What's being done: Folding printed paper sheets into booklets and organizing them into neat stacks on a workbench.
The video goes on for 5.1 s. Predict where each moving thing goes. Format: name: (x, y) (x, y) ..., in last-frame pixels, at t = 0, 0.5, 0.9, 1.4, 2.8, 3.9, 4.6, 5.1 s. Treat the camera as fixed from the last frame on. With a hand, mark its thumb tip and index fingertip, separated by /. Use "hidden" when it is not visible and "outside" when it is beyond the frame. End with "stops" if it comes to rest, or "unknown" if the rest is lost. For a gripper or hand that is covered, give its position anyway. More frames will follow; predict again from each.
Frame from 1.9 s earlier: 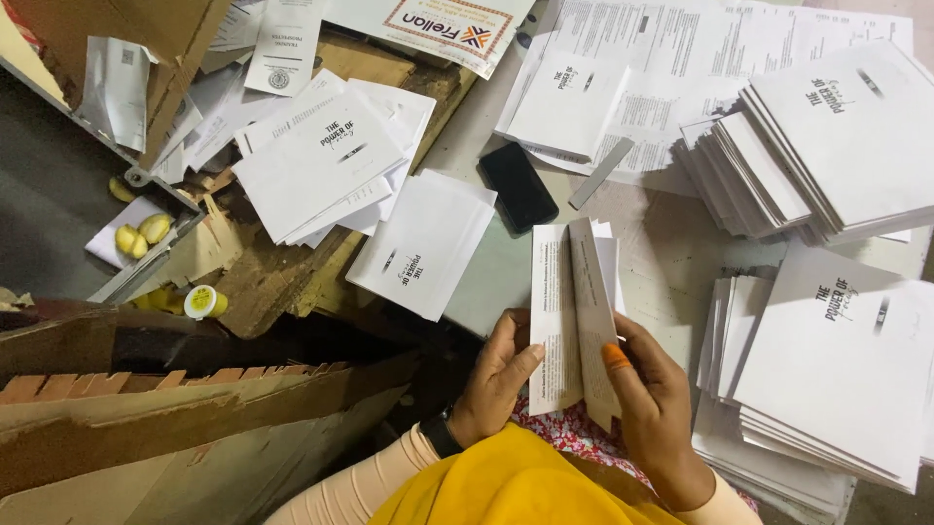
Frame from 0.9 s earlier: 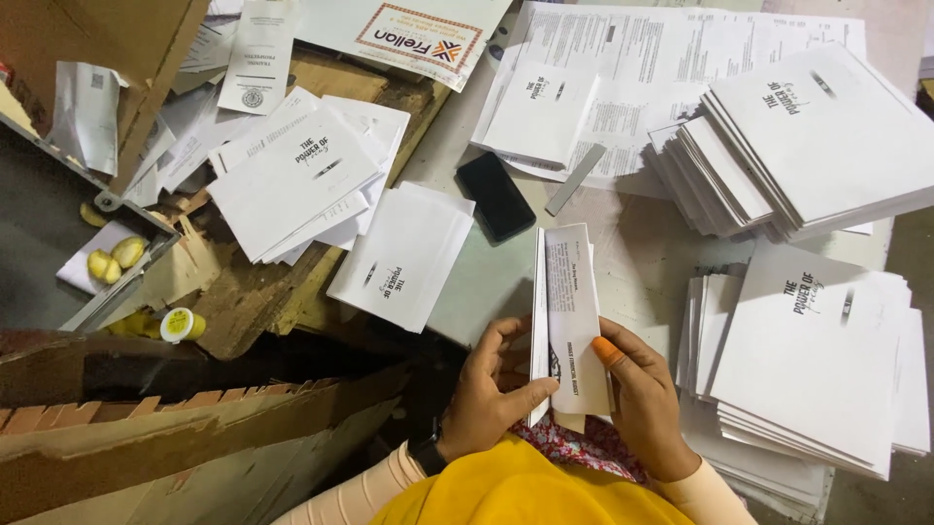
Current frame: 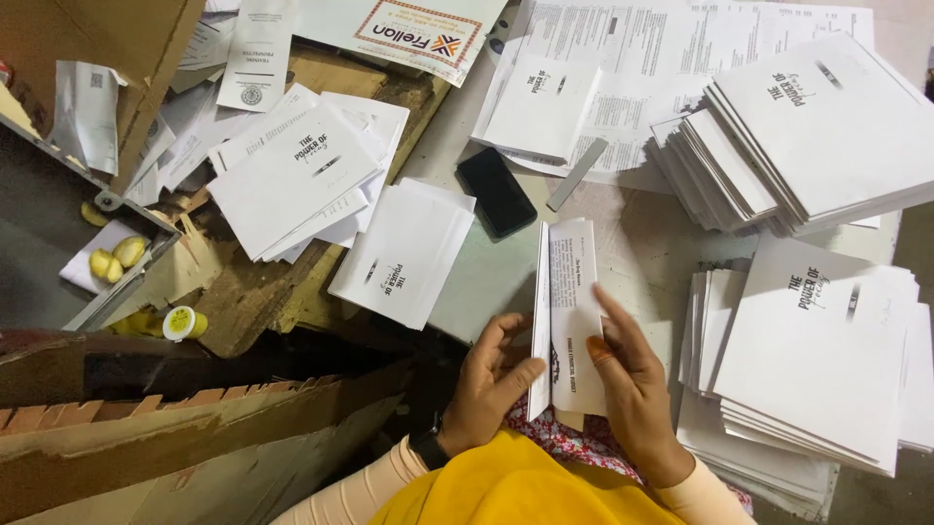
thick white booklet titled The Power of: (568, 321) (558, 315) (556, 315) (562, 316) (534, 321) (539, 326) (554, 315) (535, 326)
left hand: (539, 363)/(529, 320) (517, 347)/(528, 318) (515, 344)/(529, 317) (522, 347)/(531, 323) (497, 334)/(501, 314) (514, 352)/(516, 334) (459, 326)/(466, 316) (477, 336)/(482, 327)
right hand: (595, 345)/(596, 294) (533, 377)/(558, 312) (530, 371)/(554, 317) (598, 356)/(584, 314) (518, 386)/(531, 322) (516, 392)/(534, 322) (634, 354)/(670, 285) (593, 366)/(575, 323)

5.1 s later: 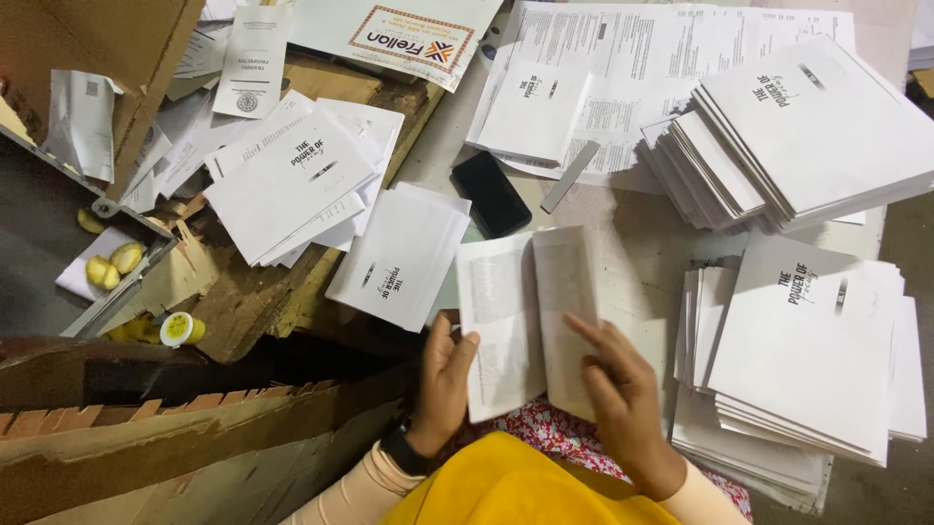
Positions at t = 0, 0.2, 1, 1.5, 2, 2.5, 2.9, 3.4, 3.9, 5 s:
thick white booklet titled The Power of: (531, 324) (533, 320) (540, 326) (542, 320) (552, 321) (536, 333) (530, 329) (512, 334) (522, 326) (518, 214)
left hand: (474, 335)/(479, 326) (508, 352)/(510, 326) (488, 332)/(500, 312) (459, 326)/(468, 298) (529, 359)/(525, 322) (499, 343)/(521, 328) (438, 333)/(453, 316) (470, 344)/(486, 327) (474, 335)/(475, 293) (496, 236)/(497, 232)
right hand: (589, 362)/(570, 320) (529, 378)/(534, 320) (591, 358)/(585, 317) (628, 347)/(639, 295) (535, 386)/(540, 323) (564, 368)/(554, 328) (617, 356)/(623, 315) (549, 373)/(548, 324) (564, 351)/(624, 281) (573, 280)/(582, 282)

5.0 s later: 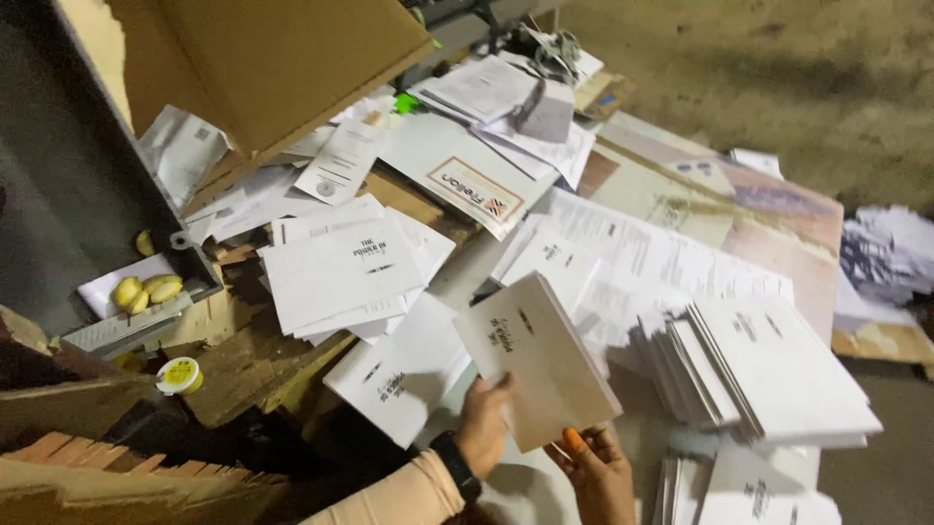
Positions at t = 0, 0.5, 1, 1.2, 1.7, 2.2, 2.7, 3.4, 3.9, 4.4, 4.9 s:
thick white booklet titled The Power of: (536, 360) (569, 262) (549, 265) (549, 267) (547, 274) (549, 264) (549, 273) stops
folded title section, The Power of: (781, 365) (781, 365) (781, 365) (781, 365) (781, 365) (781, 365) (781, 365) (787, 359) (598, 426) (541, 442) (526, 440)
left hand: (516, 375)/(510, 369) (539, 401)/(535, 365) (530, 433)/(534, 405) (533, 445)/(535, 405) unknown
right hand: (571, 435)/(578, 439) (598, 296)/(605, 304) (581, 277)/(587, 272) (583, 282)/(602, 273) (583, 291)/(599, 282) (582, 285)/(608, 264) (814, 358)/(808, 338) (841, 417)/(836, 385) (613, 491)/(606, 461) (553, 487)/(568, 455) (554, 479)/(570, 466)

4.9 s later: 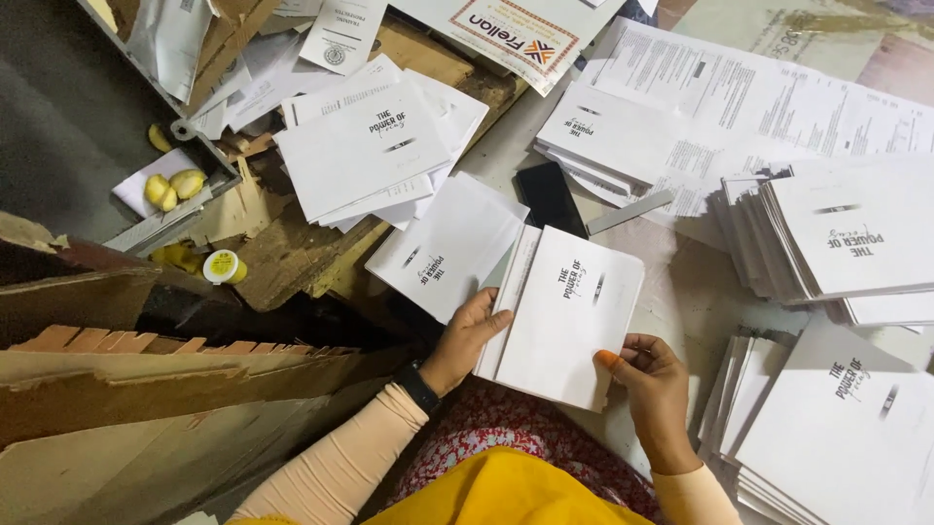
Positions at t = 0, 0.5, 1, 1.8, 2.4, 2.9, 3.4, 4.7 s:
folded title section, The Power of: (571, 318) (600, 317) (613, 319) (594, 299) (603, 309) (602, 301) (607, 308) (610, 271)
folded page bundle with umbrella picture: (504, 299) (492, 278) (477, 270) stops
left hand: (508, 311)/(518, 295) (456, 275)/(455, 237) (573, 387)/(579, 360) (529, 325)/(524, 301) (511, 328)/(520, 292) (508, 333)/(514, 300) (506, 333)/(512, 301) (533, 277)/(529, 246)
right hand: (602, 354)/(619, 343) (629, 354)/(649, 342) (660, 358)/(667, 343) (646, 372)/(684, 342) (651, 381)/(667, 330) (568, 343)/(587, 296) (573, 326)/(597, 281) unknown

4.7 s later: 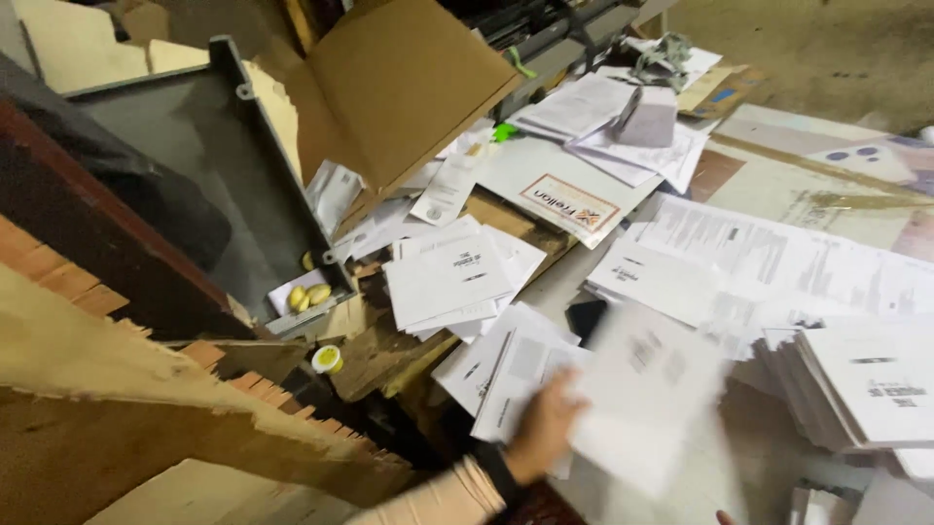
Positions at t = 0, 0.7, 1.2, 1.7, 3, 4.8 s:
folded title section, The Power of: (647, 394) (523, 204) (460, 244) (470, 246) stops
left hand: (584, 400)/(580, 372) (494, 208)/(486, 197) (437, 236)/(432, 226) (613, 325)/(632, 297) outside (594, 442)/(608, 414)

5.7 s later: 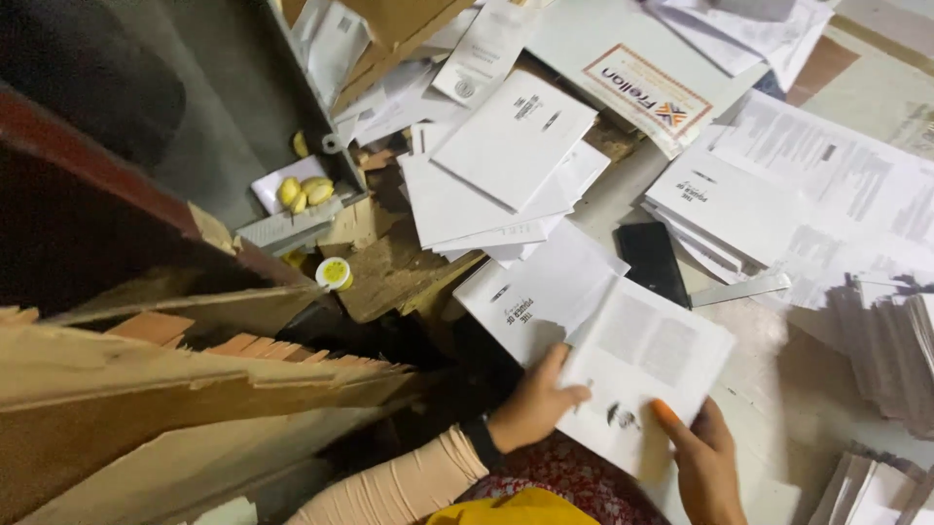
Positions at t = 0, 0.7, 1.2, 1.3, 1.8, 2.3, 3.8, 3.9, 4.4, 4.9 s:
folded page bundle with umbrella picture: (642, 372) (681, 435) (647, 411) (636, 403) (624, 383) (610, 361) (631, 384) (631, 383) (637, 386) (647, 389)
single title sheet, The Power of: (536, 292) (549, 280) (591, 303) (647, 315) (685, 432) (714, 437) (819, 481) (819, 487) (814, 486) (794, 462)
left hand: (587, 388)/(583, 367) (538, 321)/(537, 281) (543, 334)/(564, 301) (566, 353)/(600, 322) (620, 379)/(621, 343) (658, 428)/(669, 413) (608, 413)/(611, 402) (609, 417)/(609, 402) (618, 427)/(621, 396) (627, 439)/(628, 414)
right hand: (656, 408)/(662, 385) (701, 458)/(719, 452) (686, 434)/(718, 420) (699, 433)/(729, 416) (706, 480)/(722, 447) (740, 492)/(776, 460) outside/(867, 496) outside/(865, 497) outside/(855, 495) (783, 506)/(788, 463)

